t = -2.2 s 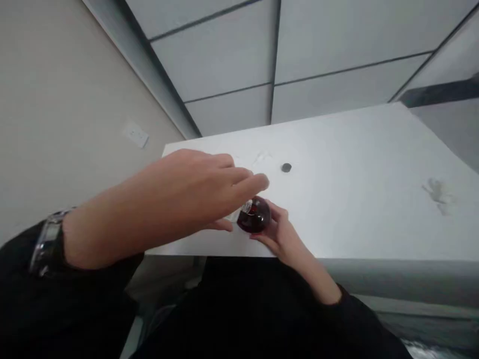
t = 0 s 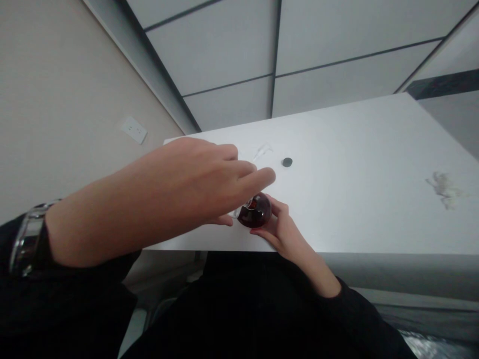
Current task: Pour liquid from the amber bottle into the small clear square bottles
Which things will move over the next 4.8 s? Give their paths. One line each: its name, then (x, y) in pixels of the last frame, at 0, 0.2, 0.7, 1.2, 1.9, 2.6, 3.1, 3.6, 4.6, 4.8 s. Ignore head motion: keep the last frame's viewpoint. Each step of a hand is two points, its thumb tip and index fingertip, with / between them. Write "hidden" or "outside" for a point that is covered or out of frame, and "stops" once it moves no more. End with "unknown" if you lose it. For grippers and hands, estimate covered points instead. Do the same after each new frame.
clear square bottle: (238, 209) (238, 211) (238, 213) (238, 215) (229, 210) (222, 206) (218, 218) (218, 218) (217, 208) (218, 201)
left hand: (232, 205)/(256, 189) (237, 202)/(257, 190) (233, 197)/(262, 191) (237, 192)/(262, 192) (256, 201)/(259, 205) (225, 220)/(231, 190) (220, 240)/(211, 204) (153, 209)/(146, 195) (211, 226)/(205, 198) (215, 216)/(224, 195)

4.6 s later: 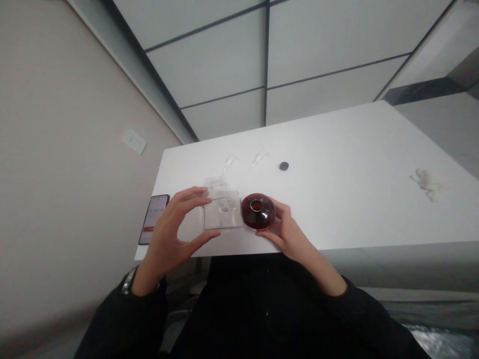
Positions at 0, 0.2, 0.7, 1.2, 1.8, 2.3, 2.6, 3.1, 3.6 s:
clear square bottle: (222, 211) (223, 204) (227, 198) (229, 196) (234, 195) (239, 194) (242, 193) (246, 194) (249, 194)
left hand: (217, 230)/(211, 202) (221, 219)/(229, 198) (222, 216)/(240, 193) (227, 213)/(251, 197) (208, 199)/(254, 198) (212, 200)/(255, 200) (216, 198)/(256, 196) (224, 197)/(255, 199) (227, 199)/(256, 202)

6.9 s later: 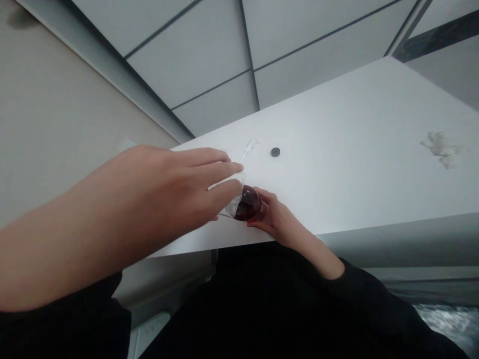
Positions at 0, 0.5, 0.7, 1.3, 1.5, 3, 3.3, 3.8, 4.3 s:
amber bottle: (249, 204) (243, 205) (243, 204) (244, 205) (243, 204) (259, 165) stops
clear square bottle: (228, 196) (203, 192) (196, 194) (213, 160) (231, 175) (227, 181) stops
clear square bottle: hidden hidden hidden (201, 194) hidden (212, 184) stops
crumpled white tissue: (441, 148) (441, 148) (441, 148) (441, 148) (441, 148) (441, 148) (431, 148) (285, 206) (245, 219)
left hand: (222, 206)/(227, 201) (207, 208)/(224, 180) (203, 209)/(217, 180) (216, 175)/(210, 146) (232, 187)/(229, 163) (224, 189)/(221, 169) (226, 189)/(222, 169) stops
right hand: (244, 224)/(248, 189) (246, 223)/(249, 190) (247, 223)/(251, 190) (248, 223)/(254, 189) (247, 224)/(254, 188) (293, 173)/(303, 141) (410, 147)/(423, 131) (288, 234)/(279, 204) (259, 248)/(242, 225)

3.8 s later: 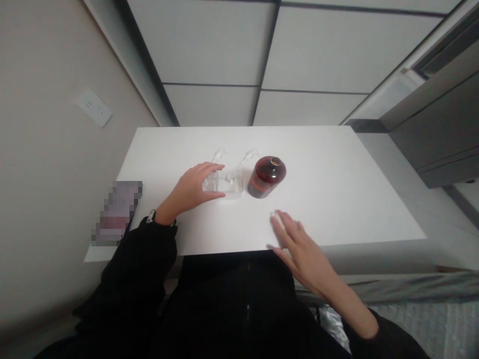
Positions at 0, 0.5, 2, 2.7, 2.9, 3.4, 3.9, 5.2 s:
amber bottle: (266, 177) (266, 177) (266, 177) (266, 177) (266, 177) (266, 177) (266, 177) (305, 177)
clear square bottle: (211, 183) (212, 183) (210, 181) (212, 184) (210, 184) (209, 182) (200, 183) (230, 220)
crumpled white tissue: (278, 219) (237, 226) (233, 212) (226, 213) (265, 210) (355, 202) (360, 191) (360, 191)
small tissue scrap: hidden hidden (347, 161) (334, 152) stops
left hand: (226, 194)/(224, 169) (227, 193)/(225, 169) (224, 193)/(224, 169) (225, 195)/(225, 170) (225, 194)/(225, 169) (224, 193)/(222, 168) (209, 193)/(200, 161) (231, 232)/(222, 204)
right hand: (274, 245)/(272, 217) (245, 257)/(232, 232) (326, 156)/(331, 152) (227, 241)/(217, 218) (212, 256)/(200, 237) (347, 214)/(345, 198) (320, 172)/(310, 172) (293, 197)/(295, 167)

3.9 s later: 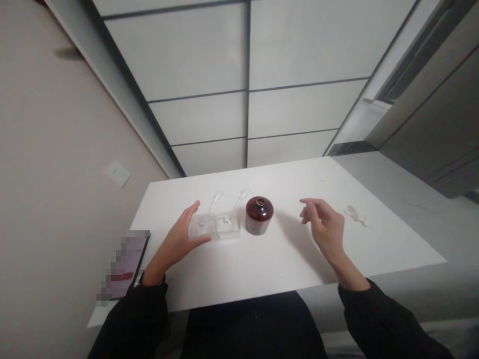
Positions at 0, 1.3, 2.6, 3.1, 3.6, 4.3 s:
amber bottle: (259, 215) (288, 214) (280, 259) (269, 258) stops
clear square bottle: (202, 227) (233, 262) (242, 262) stops
left hand: (211, 236)/(202, 207) (235, 277)/(224, 246) (248, 281)/(232, 243) (248, 284)/(233, 241) (248, 283)/(232, 238) (248, 282)/(232, 237)
right hand: (306, 205)/(300, 206) (281, 234)/(281, 205) (276, 283)/(278, 234) (274, 280)/(264, 239) (272, 274)/(255, 234) (277, 274)/(256, 236)

